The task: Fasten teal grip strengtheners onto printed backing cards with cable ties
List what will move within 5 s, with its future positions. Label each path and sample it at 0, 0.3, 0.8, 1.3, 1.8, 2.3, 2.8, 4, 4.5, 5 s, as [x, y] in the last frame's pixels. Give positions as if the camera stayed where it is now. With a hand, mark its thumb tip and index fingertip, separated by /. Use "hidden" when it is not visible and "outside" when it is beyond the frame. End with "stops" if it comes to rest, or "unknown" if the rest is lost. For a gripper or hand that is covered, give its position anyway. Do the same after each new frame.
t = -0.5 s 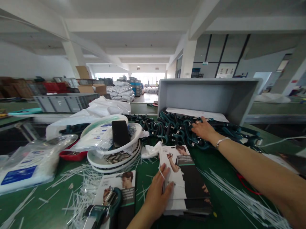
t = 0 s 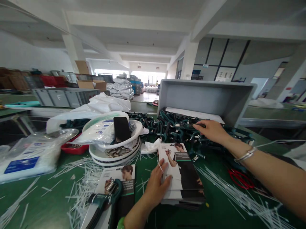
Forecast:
teal grip strengthener: [202, 134] [174, 150] [175, 166] [176, 167] [176, 167] [175, 170] [175, 170] [176, 170] [178, 174] [176, 167]
printed backing card: [179, 167] [179, 169] [179, 171] [179, 172] [181, 173] [180, 176] [180, 177] [181, 177] [183, 178] [180, 175]
white cable tie: hidden hidden hidden [167, 155] [181, 154] [182, 156] [181, 157] [178, 158] [178, 155] hidden
left hand: [169, 177]/[168, 164] [169, 177]/[162, 159] [161, 164]/[155, 156] [171, 158]/[169, 153] [178, 152]/[178, 152] [176, 159]/[179, 159] [175, 159]/[178, 159] [177, 162]/[180, 156] [179, 159]/[182, 160] [172, 168]/[173, 162]
right hand: [194, 125]/[195, 126] [176, 145]/[179, 146] [185, 165]/[182, 161] [190, 174]/[179, 164] [181, 166]/[178, 168] [178, 161]/[177, 165] [177, 161]/[177, 166] [177, 162]/[178, 166] [178, 162]/[175, 163] [179, 167]/[177, 170]

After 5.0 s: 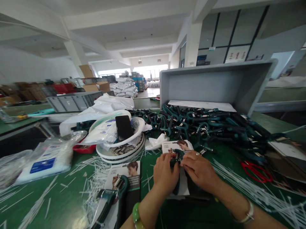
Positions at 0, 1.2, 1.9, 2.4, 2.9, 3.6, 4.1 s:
white cable tie: hidden [161, 174] [169, 168] [169, 168] [170, 168] [169, 169] [175, 162]
left hand: [175, 163]/[176, 157] [160, 170]/[148, 160] [165, 171]/[169, 167] [165, 171]/[169, 167] [164, 170]/[169, 167] [168, 172]/[171, 171] [170, 175]/[172, 166]
right hand: [182, 163]/[180, 165] [183, 178]/[180, 180] [173, 169]/[171, 171] [173, 169]/[172, 172] [173, 169]/[172, 171] [171, 170]/[168, 168] [180, 155]/[178, 157]

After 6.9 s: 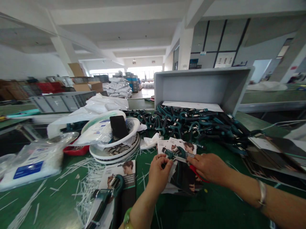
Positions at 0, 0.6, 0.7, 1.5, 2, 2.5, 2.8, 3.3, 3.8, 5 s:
teal grip strengthener: [177, 159] [176, 161] [175, 161] [176, 160] [137, 173] [88, 190] [85, 194] stops
printed backing card: [180, 165] [178, 168] [177, 167] [177, 167] [139, 176] [93, 187] stops
red scissors: [194, 167] [188, 169] [186, 167] [188, 169] [216, 164] [234, 161] stops
printed backing card: hidden hidden hidden hidden [177, 164] [177, 164] [177, 164] [174, 157] [177, 156] [176, 154]
white cable tie: hidden hidden hidden hidden hidden hidden hidden [223, 143] [194, 159] [186, 156]
white cable tie: [173, 162] [171, 168] [171, 167] hidden hidden hidden hidden hidden hidden hidden
left hand: [171, 161]/[171, 166] [165, 163]/[162, 164] stops
right hand: [196, 165]/[189, 161] [186, 179]/[182, 167] [184, 179]/[180, 167] [189, 185]/[183, 173] unknown

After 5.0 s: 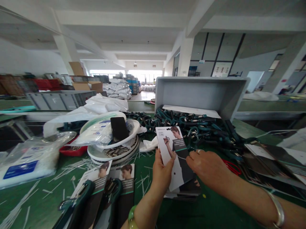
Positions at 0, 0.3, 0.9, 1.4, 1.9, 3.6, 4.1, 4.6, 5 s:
printed backing card: [175, 158] [181, 164] [191, 169] [174, 164] [158, 158] [185, 166] [187, 170] [187, 169] [174, 165]
white cable tie: [186, 160] hidden hidden hidden [173, 155] hidden [188, 157] [194, 146] [175, 162]
left hand: [176, 157]/[166, 143] [182, 160]/[172, 148] [181, 165]/[175, 150] [171, 161]/[173, 153] [164, 160]/[166, 154] [178, 165]/[172, 149] [180, 167]/[175, 151] [180, 165]/[174, 151] [172, 165]/[164, 148]
right hand: [197, 165]/[192, 165] [187, 163]/[184, 163] unknown

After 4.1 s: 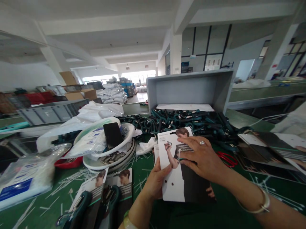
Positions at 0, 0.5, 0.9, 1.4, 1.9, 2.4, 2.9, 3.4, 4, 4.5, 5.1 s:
printed backing card: [184, 167] [184, 166] [172, 163] [172, 163] [171, 160] [171, 160] [170, 159] [175, 159] [180, 155] [184, 151] [183, 155]
white cable tie: [179, 155] [184, 144] [170, 161] [173, 162] [169, 153] [172, 156] [170, 147] [177, 148] hidden hidden hidden
white cable tie: hidden hidden hidden [209, 148] [185, 169] [177, 154] [174, 157] [176, 157] [178, 158] [187, 164] [188, 164]
left hand: [173, 166]/[168, 150] [172, 164]/[168, 151] [166, 164]/[158, 149] [165, 166]/[160, 152] [163, 160]/[159, 156] [161, 159]/[158, 156] [162, 159]/[159, 155] [170, 161]/[169, 158] [174, 155]/[177, 156] [183, 159]/[184, 164] [184, 160]/[184, 165]
right hand: [183, 159]/[179, 158] [194, 141]/[188, 141] [217, 168]/[214, 169] [212, 156]/[215, 162] [180, 167]/[184, 170] [189, 162]/[188, 166] [181, 165]/[179, 168] [182, 178]/[175, 168] [189, 168]/[184, 161] [195, 164]/[192, 157] [192, 167]/[189, 159]

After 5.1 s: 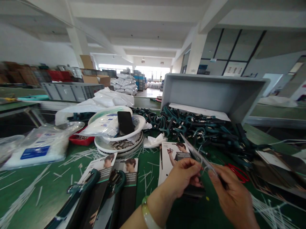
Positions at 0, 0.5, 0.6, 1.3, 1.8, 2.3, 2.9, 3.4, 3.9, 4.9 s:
printed backing card: [199, 158] [198, 156] [197, 156] [185, 158] [183, 165] [185, 166] [182, 164] [185, 168] [184, 170] [184, 171]
white cable tie: hidden hidden hidden [187, 147] [183, 157] [185, 167] hidden hidden hidden hidden
white cable tie: [205, 169] [204, 168] [203, 169] [169, 155] [166, 154] [166, 163] hidden hidden hidden hidden
teal grip strengthener: hidden hidden hidden [207, 138] [204, 140] [202, 136] [178, 161] [182, 163] [183, 164] [184, 165]
left hand: [203, 164]/[199, 168] [202, 165]/[196, 169] [201, 164]/[196, 168] [176, 159]/[172, 160] [169, 166]/[165, 159] [175, 172]/[169, 168] [170, 154]/[167, 154] [179, 151]/[177, 147] [184, 154]/[186, 154] [184, 157]/[187, 156]
right hand: [210, 173]/[205, 163] [209, 173]/[205, 164] [208, 174]/[203, 165] [181, 178]/[178, 172] [209, 144]/[203, 145] [204, 134]/[203, 133] [172, 172]/[175, 159] [191, 173]/[185, 170] [187, 161]/[183, 163] [185, 159]/[184, 165]

